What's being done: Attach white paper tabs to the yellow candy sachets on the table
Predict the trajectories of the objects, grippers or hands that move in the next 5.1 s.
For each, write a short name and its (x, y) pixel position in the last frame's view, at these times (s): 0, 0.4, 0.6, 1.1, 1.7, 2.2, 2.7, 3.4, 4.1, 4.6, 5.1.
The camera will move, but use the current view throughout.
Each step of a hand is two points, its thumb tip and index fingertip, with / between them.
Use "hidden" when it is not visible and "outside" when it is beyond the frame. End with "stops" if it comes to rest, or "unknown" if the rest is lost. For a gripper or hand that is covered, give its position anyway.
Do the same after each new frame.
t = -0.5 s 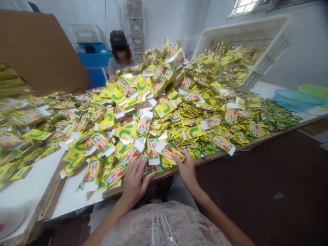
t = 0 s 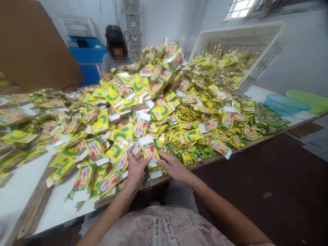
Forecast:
yellow candy box with white flap: (151, 154) (149, 168) (149, 170) (151, 170) (147, 178) (155, 176) (154, 181) (154, 184) (146, 178) (145, 183) (143, 184)
small yellow sachet: hidden (177, 145) (171, 149) (167, 149) (158, 161) (171, 154) (162, 170) (161, 170) hidden hidden hidden
small green sachet: hidden hidden hidden hidden hidden hidden hidden hidden (180, 144) (151, 167) hidden
left hand: (152, 155)/(136, 145) (148, 163)/(144, 162) (147, 165)/(144, 164) (148, 166)/(145, 165) (145, 172)/(145, 171) (151, 172)/(152, 170) (151, 174)/(152, 173) (154, 177)/(154, 171) (147, 170)/(144, 165) (148, 175)/(148, 167) (141, 171)/(143, 169)
right hand: (160, 157)/(155, 151) (177, 138)/(177, 141) (171, 142)/(173, 144) (169, 145)/(173, 147) (161, 159)/(164, 163) (171, 155)/(174, 160) (165, 167)/(169, 171) (161, 169)/(165, 174) (174, 145)/(172, 145) (151, 167)/(152, 171) (144, 175)/(144, 169)

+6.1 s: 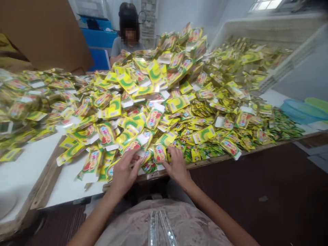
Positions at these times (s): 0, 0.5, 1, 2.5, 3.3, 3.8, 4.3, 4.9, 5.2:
yellow candy box with white flap: (160, 154) (159, 152) (154, 164) (160, 172) (156, 168) (155, 173) stops
small yellow sachet: hidden hidden (171, 154) (168, 160) hidden hidden hidden hidden hidden
small green sachet: hidden hidden hidden hidden (191, 147) (167, 160) (166, 162) hidden hidden
left hand: (142, 160)/(142, 150) (159, 157)/(160, 150) (158, 161)/(153, 155) (160, 168)/(160, 164) (158, 163)/(156, 160) (158, 167)/(158, 164) (159, 166)/(158, 164) (159, 165)/(157, 161) (157, 164)/(156, 161)
right hand: (162, 159)/(165, 148) (175, 158)/(174, 148) (174, 156)/(171, 150) (169, 161)/(167, 160) (188, 147)/(184, 143) (168, 159)/(164, 159) (165, 163)/(164, 161) (166, 163)/(165, 148) (158, 169)/(159, 149)

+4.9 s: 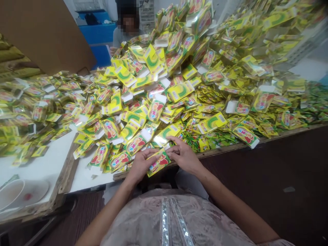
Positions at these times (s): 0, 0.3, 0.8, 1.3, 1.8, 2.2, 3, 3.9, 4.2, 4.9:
yellow candy box with white flap: (159, 163) (158, 163) (148, 160) hidden hidden hidden hidden hidden hidden hidden
small yellow sachet: hidden hidden hidden hidden (180, 154) (174, 154) (172, 154) (171, 151) (169, 151) (167, 151)
left hand: (162, 156)/(161, 153) (160, 155)/(160, 152) (145, 151)/(143, 148) (137, 132)/(133, 129) (185, 154)/(177, 153) (176, 152)/(170, 150) (172, 152)/(167, 150) (170, 149)/(163, 148) (167, 147)/(161, 146) (168, 146)/(164, 145)
right hand: (170, 154)/(168, 139) (161, 160)/(162, 141) (163, 151)/(162, 137) (197, 131)/(195, 132) (184, 153)/(182, 148) (202, 146)/(192, 141) (195, 148)/(192, 147) (177, 145)/(176, 142) (175, 148)/(179, 138) (174, 149)/(179, 139)

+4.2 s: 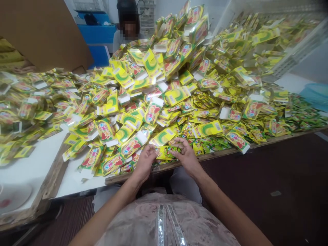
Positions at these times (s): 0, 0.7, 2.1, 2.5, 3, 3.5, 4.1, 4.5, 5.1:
yellow candy box with white flap: hidden hidden (162, 143) (172, 156) (160, 154) (158, 159) (169, 200) (165, 183) (155, 176)
small yellow sachet: (163, 154) (162, 154) (183, 152) (183, 150) (183, 148) (183, 145) (190, 166) (196, 157) (167, 155)
left hand: (162, 150)/(156, 149) (163, 149)/(159, 148) (173, 151)/(157, 131) (173, 167)/(168, 153) (159, 156)/(159, 149) (156, 157)/(159, 153) (172, 221)/(173, 200) (168, 177)/(167, 175) (161, 174)/(159, 163)
right hand: (170, 151)/(174, 141) (169, 152)/(174, 142) (186, 151)/(182, 148) (180, 145)/(178, 141) (179, 144)/(178, 142) (179, 145)/(177, 140) (191, 165)/(187, 162) (197, 156)/(194, 151) (163, 156)/(163, 151)

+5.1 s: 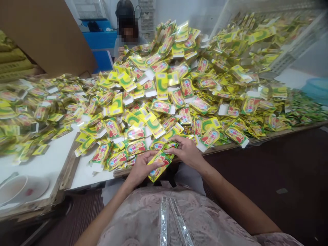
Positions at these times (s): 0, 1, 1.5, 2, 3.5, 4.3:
yellow candy box with white flap: (159, 166) (152, 165) (148, 163) hidden hidden hidden
yellow candy box with white flap: (210, 137) (210, 137) (210, 138) (210, 138) (176, 137) (188, 153)
left hand: (164, 163)/(162, 155) (154, 158)/(152, 152) (149, 158)/(148, 153) (136, 125)/(133, 122) (185, 137)/(174, 133) (191, 151)/(188, 143)
right hand: (166, 149)/(166, 144) (158, 152)/(156, 153) (158, 152)/(157, 143) (204, 146)/(209, 136) (206, 143)/(202, 137) (207, 144)/(207, 142)

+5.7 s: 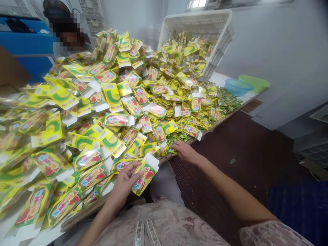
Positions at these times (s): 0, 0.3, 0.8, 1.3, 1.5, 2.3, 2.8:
yellow candy box with white flap: (145, 175) (143, 175) (144, 174) (141, 181) (140, 176) (135, 166) (134, 174)
small green sachet: (173, 148) (177, 146) (154, 154) (150, 164) hidden hidden hidden
small yellow sachet: hidden hidden hidden hidden hidden (177, 108) (143, 155)
left hand: (145, 170)/(142, 165) (144, 171)/(142, 167) (144, 167)/(146, 163) (143, 171)/(143, 163) (142, 169)/(141, 159) (135, 159)/(132, 154) (136, 163)/(133, 156)
right hand: (175, 151)/(171, 151) (175, 144)/(177, 143) (154, 155)/(156, 153) (149, 158)/(149, 164) (147, 157)/(148, 163) (177, 109)/(174, 109) (149, 153)/(146, 153)

